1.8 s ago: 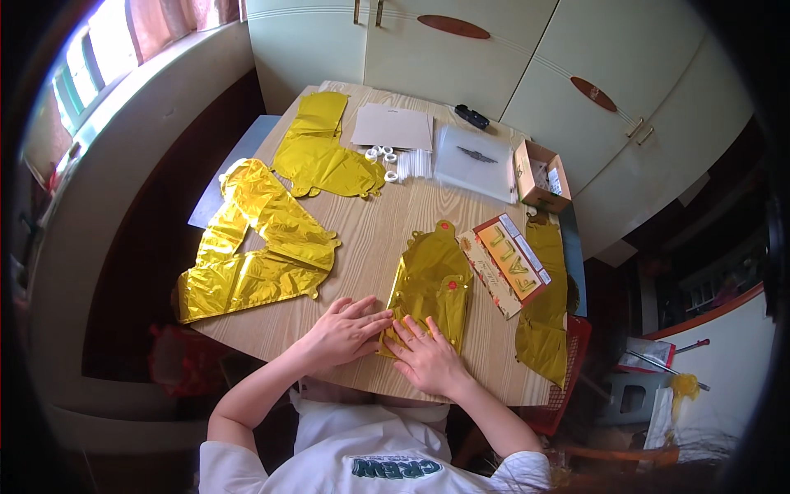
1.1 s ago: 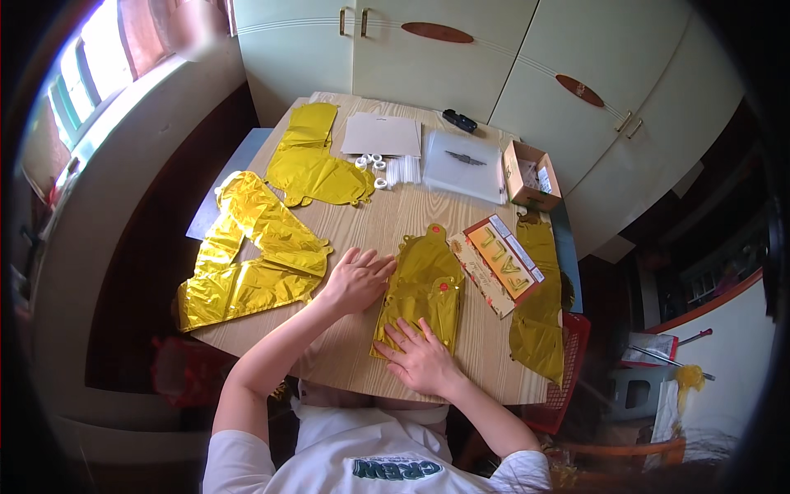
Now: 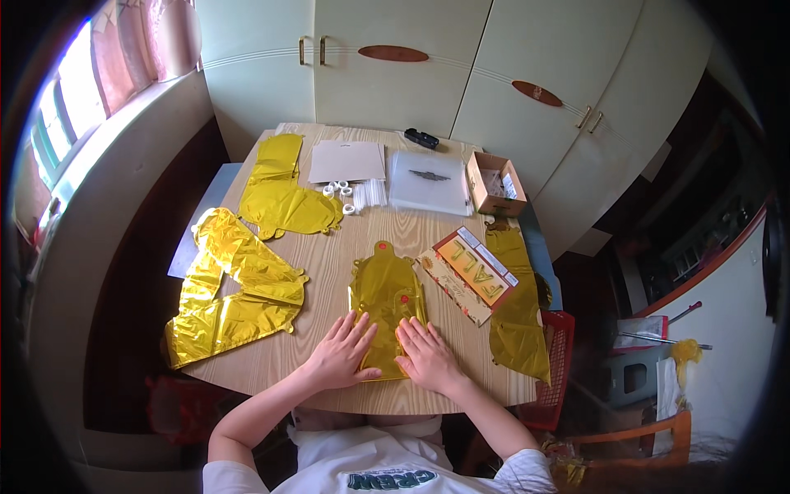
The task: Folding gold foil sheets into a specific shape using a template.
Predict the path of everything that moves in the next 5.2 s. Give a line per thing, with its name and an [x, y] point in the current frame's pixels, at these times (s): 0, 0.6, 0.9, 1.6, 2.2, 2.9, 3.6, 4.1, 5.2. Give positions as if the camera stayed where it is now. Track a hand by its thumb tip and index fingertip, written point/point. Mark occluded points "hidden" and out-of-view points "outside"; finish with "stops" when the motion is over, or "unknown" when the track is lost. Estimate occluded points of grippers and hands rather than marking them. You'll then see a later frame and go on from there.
printed FALL template card: [469, 274] [469, 274] [469, 274] [469, 274] [469, 274] [462, 274] [450, 302] [391, 369] hidden
left hand: [380, 371]/[374, 325] [380, 374]/[376, 326] [409, 406]/[401, 354] [411, 410]/[401, 355] unknown
right hand: [397, 359]/[401, 328] [398, 359]/[403, 326] [401, 357]/[403, 327] [431, 327]/[425, 310] [421, 303]/[417, 277] [465, 274]/[488, 241] [459, 243]/[455, 241] [390, 313]/[392, 304] [411, 299]/[419, 294]

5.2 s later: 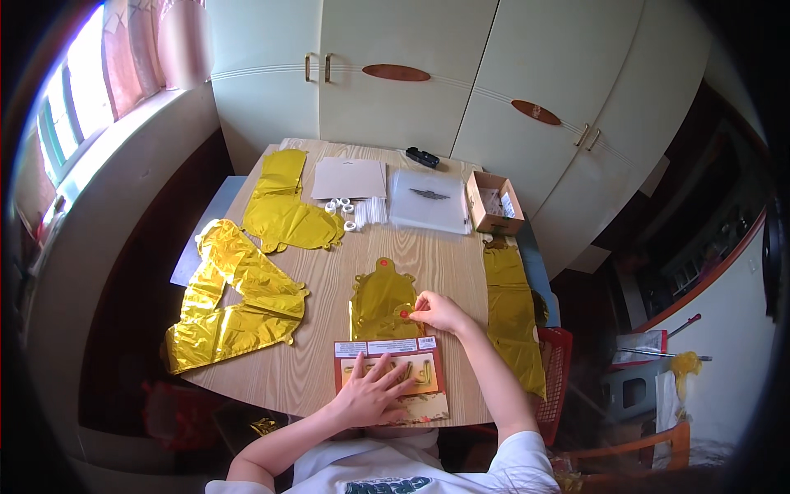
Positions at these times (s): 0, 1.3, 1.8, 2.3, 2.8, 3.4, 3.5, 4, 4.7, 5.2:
right hand: [409, 315]/[416, 310] [413, 317]/[418, 311] [415, 317]/[420, 313] [418, 311]/[424, 303] [417, 317]/[423, 303] [418, 307]/[426, 294] [415, 300]/[425, 289] [398, 290]/[416, 261] [405, 295]/[409, 274] [407, 299]/[405, 286]

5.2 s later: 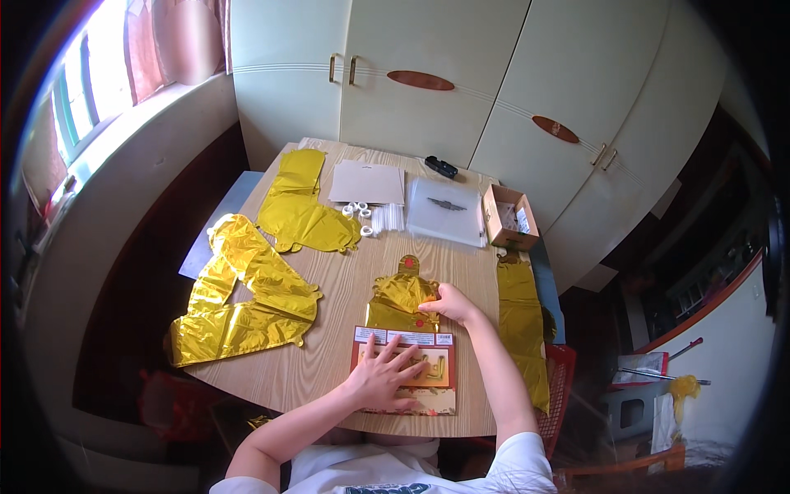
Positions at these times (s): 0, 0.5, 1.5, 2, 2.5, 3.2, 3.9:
folded gold foil balloon with red dots: [402, 303] [405, 326] [407, 352] [409, 359] [409, 364] [403, 364] [398, 361]
right hand: [419, 307]/[417, 295] [426, 329]/[425, 326] [422, 362]/[420, 355] [426, 362]/[421, 356] [424, 366]/[420, 351] [407, 356]/[415, 329] [406, 360]/[428, 331]

